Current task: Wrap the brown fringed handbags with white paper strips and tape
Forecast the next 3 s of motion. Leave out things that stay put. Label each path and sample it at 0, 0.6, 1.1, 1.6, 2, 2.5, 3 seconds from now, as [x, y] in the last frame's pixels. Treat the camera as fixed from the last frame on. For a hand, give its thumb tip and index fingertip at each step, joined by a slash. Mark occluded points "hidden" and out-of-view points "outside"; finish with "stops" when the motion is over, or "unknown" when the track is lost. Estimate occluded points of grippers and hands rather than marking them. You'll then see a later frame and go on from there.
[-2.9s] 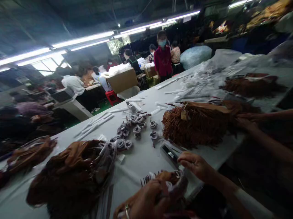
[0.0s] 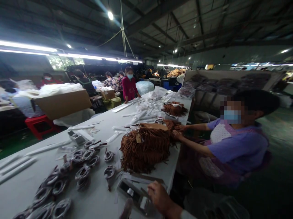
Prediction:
piece of clear tape: hidden [141, 196] [142, 201] [130, 218] outside outside outside
right hand: [145, 193]/[146, 194] [142, 202]/[147, 206] [149, 206]/[150, 210] unknown

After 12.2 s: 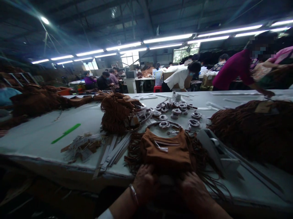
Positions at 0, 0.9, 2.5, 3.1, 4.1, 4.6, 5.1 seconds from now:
brown fringed handbag: [167, 152] [168, 153] [163, 149] [163, 150] [162, 148] [163, 142] [161, 145]
left hand: [161, 184]/[157, 180] [160, 181]/[161, 180] [144, 149]/[143, 152] [142, 148]/[144, 149] [147, 151]/[153, 146] [151, 148]/[153, 150] [140, 148]/[147, 148]
right hand: [179, 186]/[178, 186] [178, 187]/[171, 184] unknown

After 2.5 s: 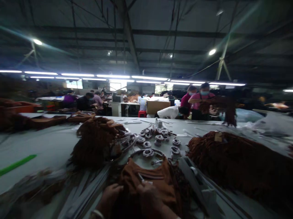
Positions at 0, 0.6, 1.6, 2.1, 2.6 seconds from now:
brown fringed handbag: [149, 186] [149, 187] [148, 184] [149, 175] [147, 180]
left hand: [128, 187]/[125, 192] [125, 186]/[127, 187] [132, 189]/[138, 181] [136, 184]/[138, 187] [123, 186]/[131, 186]

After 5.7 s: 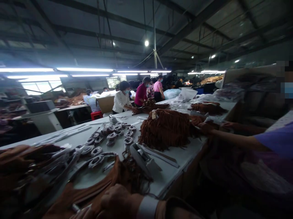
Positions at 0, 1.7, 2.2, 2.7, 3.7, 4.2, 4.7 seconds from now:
brown fringed handbag: [94, 192] hidden hidden [84, 215] [87, 218] outside outside

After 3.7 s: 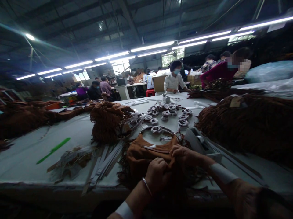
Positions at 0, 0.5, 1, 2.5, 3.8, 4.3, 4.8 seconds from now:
brown fringed handbag: [153, 158] [153, 159] [156, 162] [154, 165] hidden hidden [154, 161]
left hand: [169, 173]/[168, 171] [173, 176]/[167, 170] [143, 175]/[142, 165] [150, 177]/[150, 176] unknown
right hand: [175, 159]/[173, 160] [173, 170]/[176, 172] [178, 167]/[173, 166] [164, 166]/[167, 170] unknown

